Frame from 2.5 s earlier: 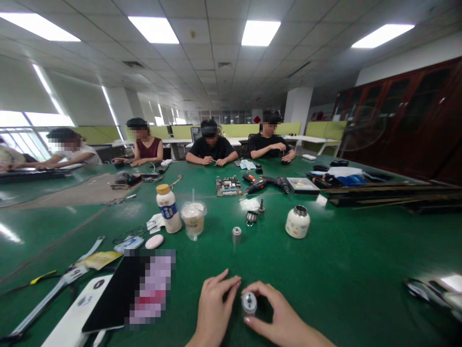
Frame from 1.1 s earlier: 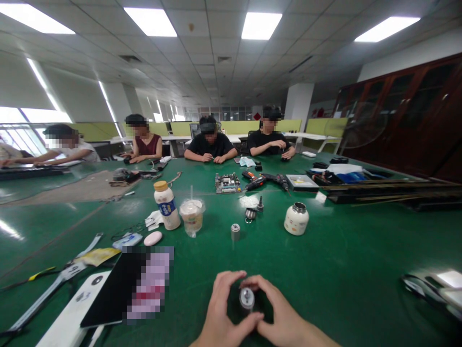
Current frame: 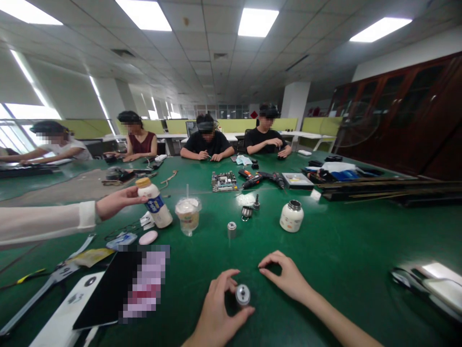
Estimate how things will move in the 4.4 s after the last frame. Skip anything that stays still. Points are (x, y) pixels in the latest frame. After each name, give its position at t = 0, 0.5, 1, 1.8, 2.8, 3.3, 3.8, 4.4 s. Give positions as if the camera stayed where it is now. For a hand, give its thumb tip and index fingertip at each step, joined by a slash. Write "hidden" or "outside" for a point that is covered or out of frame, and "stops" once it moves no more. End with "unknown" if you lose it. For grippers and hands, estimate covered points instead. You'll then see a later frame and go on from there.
left hand: (245, 308)/(239, 275) (245, 306)/(243, 280) (244, 307)/(243, 282) (243, 295)/(246, 291) (241, 295)/(243, 274) (221, 276)/(228, 269) (231, 276)/(236, 273) (244, 297)/(251, 294)
right hand: (261, 268)/(261, 268) (245, 294)/(244, 298) (245, 293)/(243, 299) (260, 318)/(243, 280) (244, 313)/(239, 291) (244, 315)/(239, 291) (244, 315)/(239, 290) (244, 314)/(238, 294)

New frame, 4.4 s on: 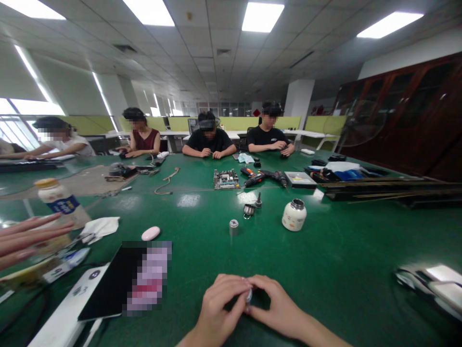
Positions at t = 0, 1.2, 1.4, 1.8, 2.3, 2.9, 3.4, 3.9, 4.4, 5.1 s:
left hand: (246, 293)/(254, 291) (248, 305)/(251, 281) (248, 305)/(252, 282) (247, 302)/(251, 291) (245, 295)/(250, 284) (229, 270)/(234, 265) (233, 280)/(239, 275) (248, 302)/(241, 275) (248, 302)/(242, 289) (249, 302)/(240, 288)
right hand: (245, 310)/(240, 291) (261, 264)/(259, 262) (259, 263)/(257, 262) (244, 290)/(241, 293) (250, 302)/(243, 277) (243, 305)/(242, 290) (244, 304)/(242, 291) (256, 303)/(246, 272) (254, 280)/(250, 273) (261, 262)/(259, 257)

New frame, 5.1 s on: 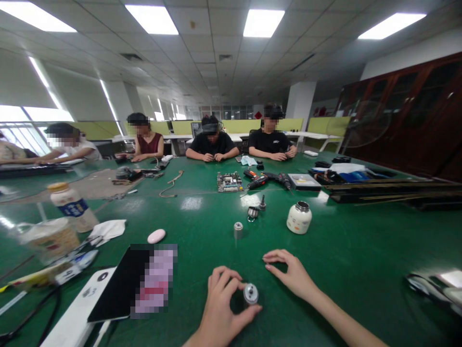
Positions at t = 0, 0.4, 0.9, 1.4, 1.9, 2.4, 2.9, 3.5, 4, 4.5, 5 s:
left hand: (255, 306)/(246, 292) (255, 305)/(246, 293) (254, 304)/(248, 294) (248, 294)/(252, 290) (232, 274)/(237, 270) (243, 288)/(250, 285) (247, 292)/(254, 288) (258, 309)/(251, 291) (260, 310)/(251, 290) (259, 310)/(250, 291) (255, 306)/(250, 289)
right hand: (266, 266)/(265, 260) (254, 286)/(251, 282) (251, 293)/(251, 292) (255, 317)/(246, 290) (250, 310)/(245, 291) (250, 310)/(247, 295) (250, 309)/(244, 294) (272, 289)/(265, 283) (257, 277)/(259, 269) (264, 268)/(262, 265) (251, 293)/(248, 297)

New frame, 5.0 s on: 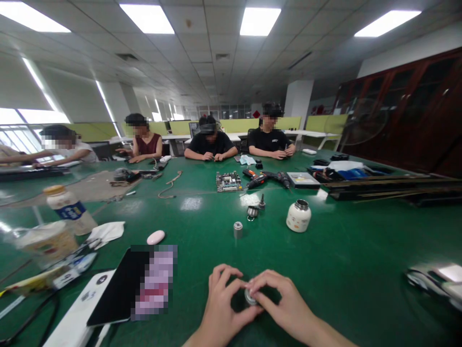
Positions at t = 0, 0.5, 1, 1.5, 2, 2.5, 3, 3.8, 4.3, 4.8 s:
left hand: (256, 305)/(250, 289) (250, 296)/(254, 289) (230, 272)/(234, 269) (248, 293)/(253, 290) (248, 291)/(253, 289) (261, 311)/(253, 289) (256, 306)/(253, 292) (261, 312)/(250, 294) (259, 309)/(251, 293) (249, 307)/(250, 290)
right hand: (251, 293)/(249, 297) (257, 309)/(248, 285) (252, 313)/(245, 293) (252, 311)/(246, 296) (250, 309)/(245, 294) (269, 312)/(255, 289) (252, 293)/(251, 292) (257, 279)/(258, 279) (254, 293)/(254, 298) (254, 301)/(254, 285)

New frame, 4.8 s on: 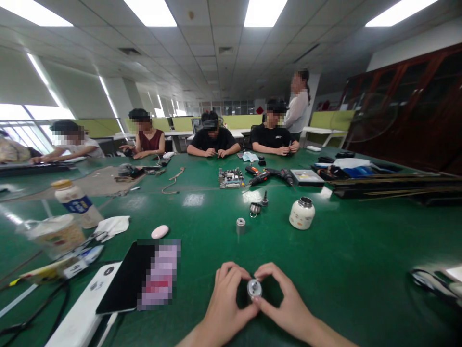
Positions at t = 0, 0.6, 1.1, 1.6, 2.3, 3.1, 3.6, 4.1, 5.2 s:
small silver cylindrical motor: (254, 289) (255, 291) (257, 293) (255, 290) (255, 291) (256, 291) (254, 291) (253, 291) outside
left hand: (251, 301)/(253, 285) (250, 311)/(262, 288) (254, 289)/(262, 285) (242, 270)/(244, 267) (253, 279)/(256, 277) (253, 284)/(257, 284) (257, 299)/(255, 286) (254, 298)/(255, 290) outside
right hand: (257, 296)/(257, 280) (253, 302)/(250, 287) (254, 301)/(250, 287) (254, 303)/(251, 286) (254, 303)/(252, 289) (253, 300)/(251, 289) (267, 305)/(251, 283) (253, 288)/(249, 284) (288, 308)/(287, 292)

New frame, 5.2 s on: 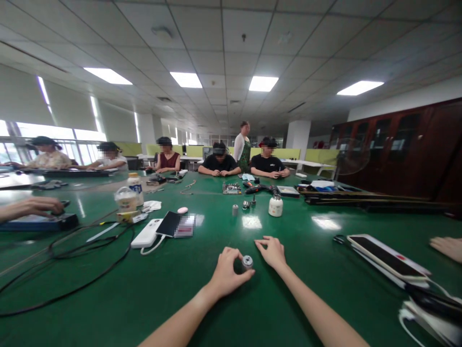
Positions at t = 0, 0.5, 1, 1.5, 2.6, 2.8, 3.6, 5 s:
left hand: (250, 273)/(244, 266) (251, 275)/(244, 266) (251, 276)/(243, 266) (249, 270)/(244, 257) (250, 257)/(249, 256) (249, 258)/(247, 259) (251, 276)/(248, 257) (247, 273)/(248, 261)
right hand: (257, 242)/(257, 237) (242, 252)/(240, 250) (245, 257)/(240, 258) (247, 257)/(242, 258) (242, 269)/(240, 266) (242, 270)/(241, 267) (250, 262)/(245, 246) (243, 257)/(242, 255)

